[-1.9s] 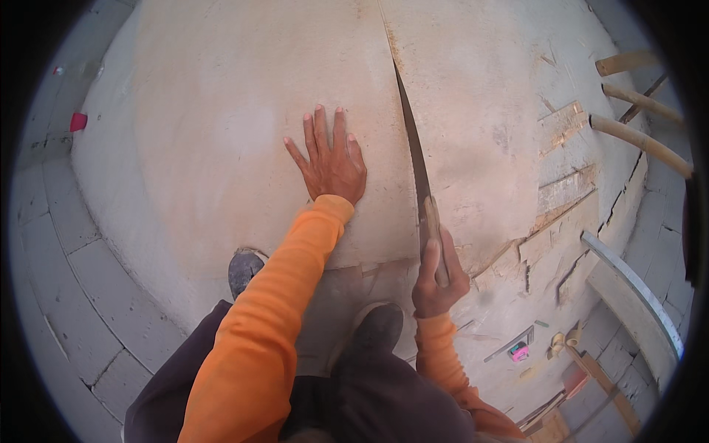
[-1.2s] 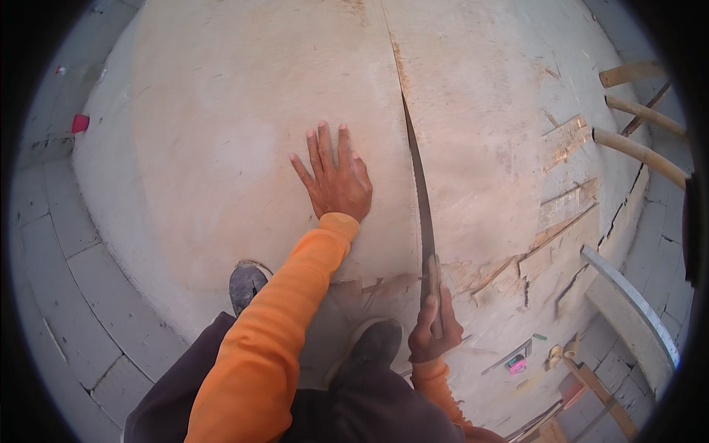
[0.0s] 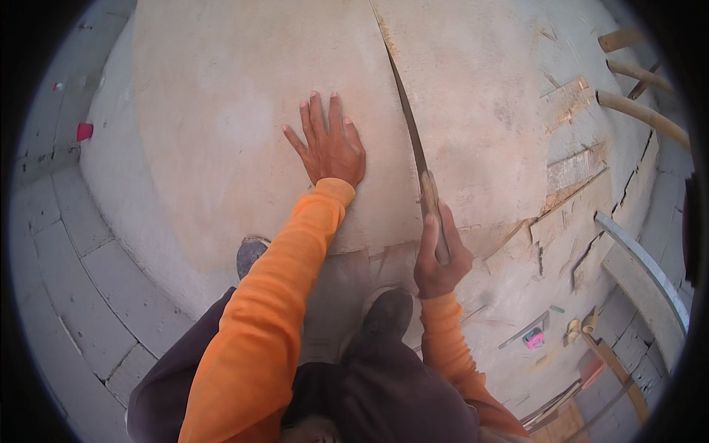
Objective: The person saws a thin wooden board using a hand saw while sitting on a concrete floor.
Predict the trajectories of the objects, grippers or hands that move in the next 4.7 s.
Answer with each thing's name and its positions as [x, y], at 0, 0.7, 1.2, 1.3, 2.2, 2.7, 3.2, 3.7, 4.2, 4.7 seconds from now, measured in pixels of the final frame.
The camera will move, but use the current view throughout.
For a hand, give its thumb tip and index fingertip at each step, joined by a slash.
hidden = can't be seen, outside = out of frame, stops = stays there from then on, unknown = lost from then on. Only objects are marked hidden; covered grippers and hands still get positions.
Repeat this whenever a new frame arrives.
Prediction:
hand saw with wooden handle: [421, 161] [410, 126] [413, 130] [423, 175] [413, 127] [420, 151] [428, 190] [431, 228] [431, 240] [432, 240]
left hand: [348, 123]/[336, 95] [354, 133]/[340, 105] [385, 169]/[367, 141] [384, 169]/[367, 141] [384, 171]/[370, 142] stops
right hand: [432, 234]/[445, 215] [418, 195]/[431, 169] [425, 207]/[434, 185] [432, 243]/[442, 223] [430, 210]/[439, 189] [432, 229]/[442, 209] [436, 258]/[445, 240] [434, 282]/[444, 265] stops

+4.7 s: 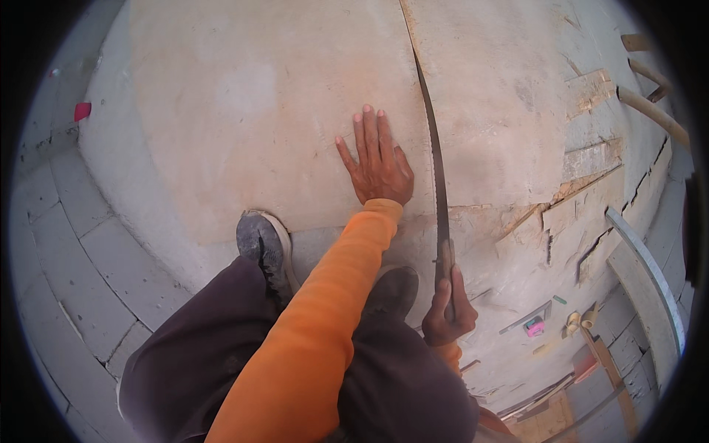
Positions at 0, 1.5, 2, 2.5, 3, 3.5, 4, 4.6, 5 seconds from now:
hand saw with wooden handle: [442, 219] [439, 254] [444, 245] [444, 234] [441, 218] [442, 188] [438, 159] [433, 113] [430, 120]
right hand: [445, 259]/[456, 242] [442, 285]/[454, 267] [448, 283]/[453, 266] [445, 267]/[456, 250] [443, 256]/[454, 238] [445, 238]/[455, 219] [441, 229]/[452, 210] [440, 201]/[454, 181] [441, 209]/[453, 190]

